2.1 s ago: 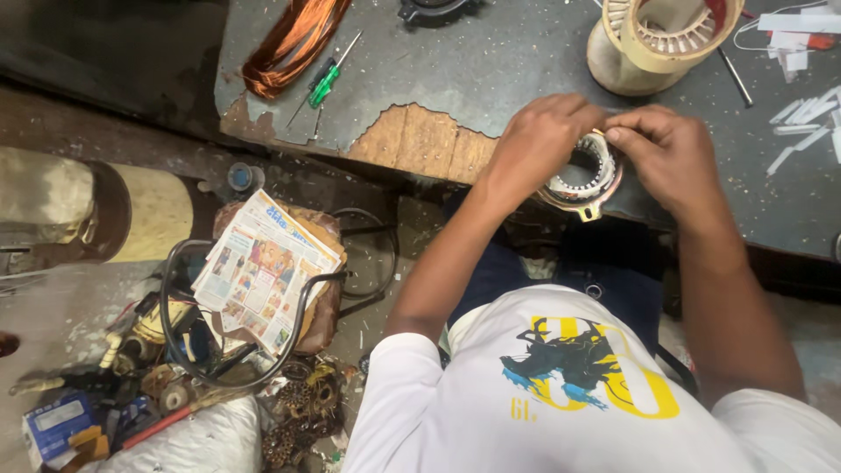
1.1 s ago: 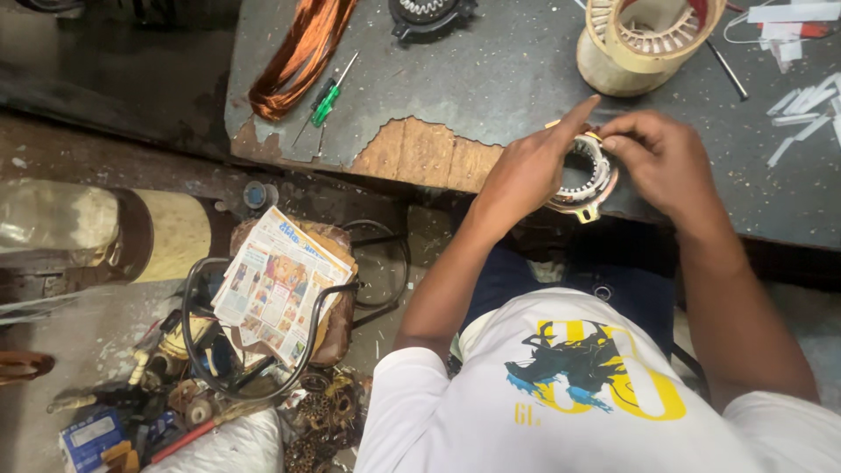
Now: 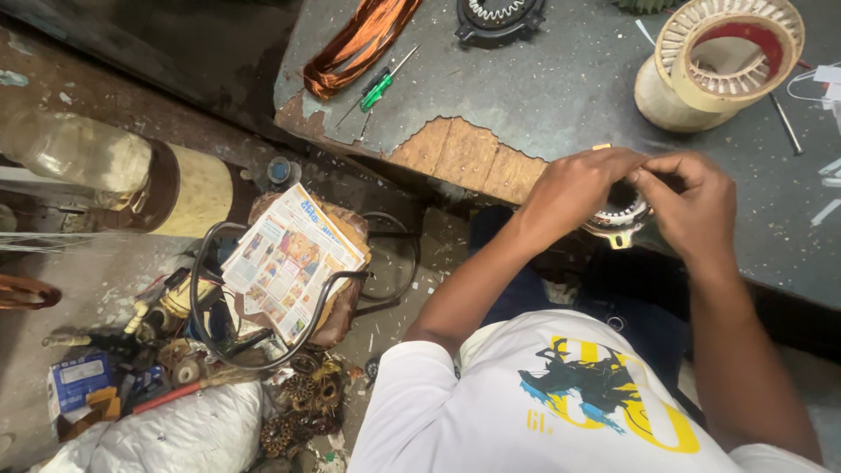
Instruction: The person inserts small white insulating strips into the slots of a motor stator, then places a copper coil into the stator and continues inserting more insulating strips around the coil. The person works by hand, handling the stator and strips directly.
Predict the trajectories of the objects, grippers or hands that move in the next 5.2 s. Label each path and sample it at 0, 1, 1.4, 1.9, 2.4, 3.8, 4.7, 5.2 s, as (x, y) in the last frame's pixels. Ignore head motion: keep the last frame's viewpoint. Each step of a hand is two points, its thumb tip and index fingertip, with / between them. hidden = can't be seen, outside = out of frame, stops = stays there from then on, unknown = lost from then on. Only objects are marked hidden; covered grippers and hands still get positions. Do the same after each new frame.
left hand: (611, 175)/(638, 153) (565, 204)/(571, 184) (583, 233)/(597, 210) (578, 220)/(589, 214) (580, 223)/(587, 217) (607, 244)/(602, 224) (432, 330)/(434, 310) (392, 342)/(421, 335)
right hand: (637, 175)/(648, 172) (679, 206)/(678, 198) (632, 233)/(631, 203) (648, 217)/(631, 203) (644, 218)/(629, 211) (638, 243)/(636, 221) (642, 291)/(642, 286) (664, 257)/(642, 258)

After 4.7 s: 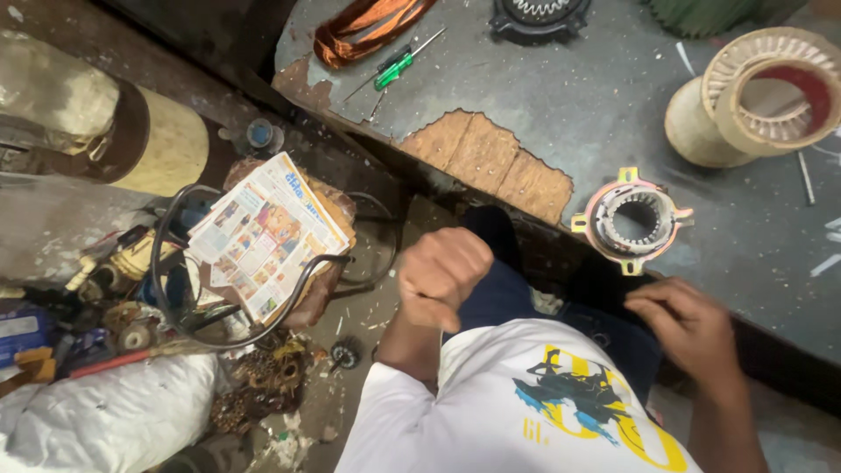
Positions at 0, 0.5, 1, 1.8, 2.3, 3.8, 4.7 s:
small stator with yellow lugs: (633, 221) (633, 221) (633, 221) (633, 221) (633, 221) (581, 152) (488, 65)
left hand: (449, 332)/(444, 307) (407, 342)/(431, 334) (406, 397)/(457, 415) (350, 397)/(451, 431) (297, 286)/(338, 209) (340, 139)/(288, 85) (401, 253)/(380, 182)
right hand: (639, 307)/(639, 302) (660, 275)/(638, 273) (649, 272)/(627, 274) (648, 274)/(630, 272) (635, 272)/(614, 266) (612, 198)/(592, 207) (553, 131)/(523, 134)

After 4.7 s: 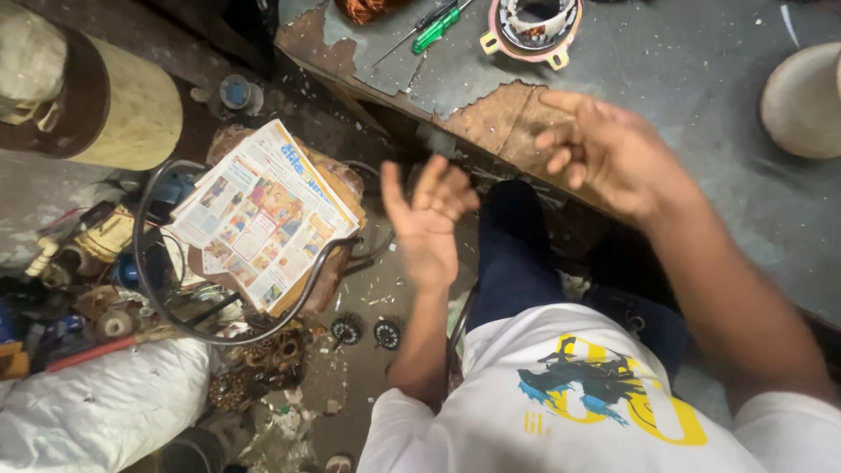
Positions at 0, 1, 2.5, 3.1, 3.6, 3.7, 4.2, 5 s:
cream plastic spool: (808, 101) (808, 101) (808, 101) (808, 101) (746, 224) (707, 238) (698, 226) (690, 227)
black fan stator with copper windings: hidden hidden (602, 73) (602, 73) (602, 73) (602, 73) (608, 55) (659, 65)
left hand: (421, 247)/(390, 164) (334, 292)/(332, 132) (626, 192)/(627, 183) (594, 98)/(589, 101) (611, 93)/(603, 93) (624, 94)/(625, 82) (616, 66)/(615, 27) (686, 23)/(695, 0)
right hand: (586, 102)/(548, 105) (506, 307)/(477, 219) outside (820, 166)/outside (766, 275)/(762, 244) (733, 298)/(733, 259) (677, 285)/(773, 238) (689, 265)/(755, 233)

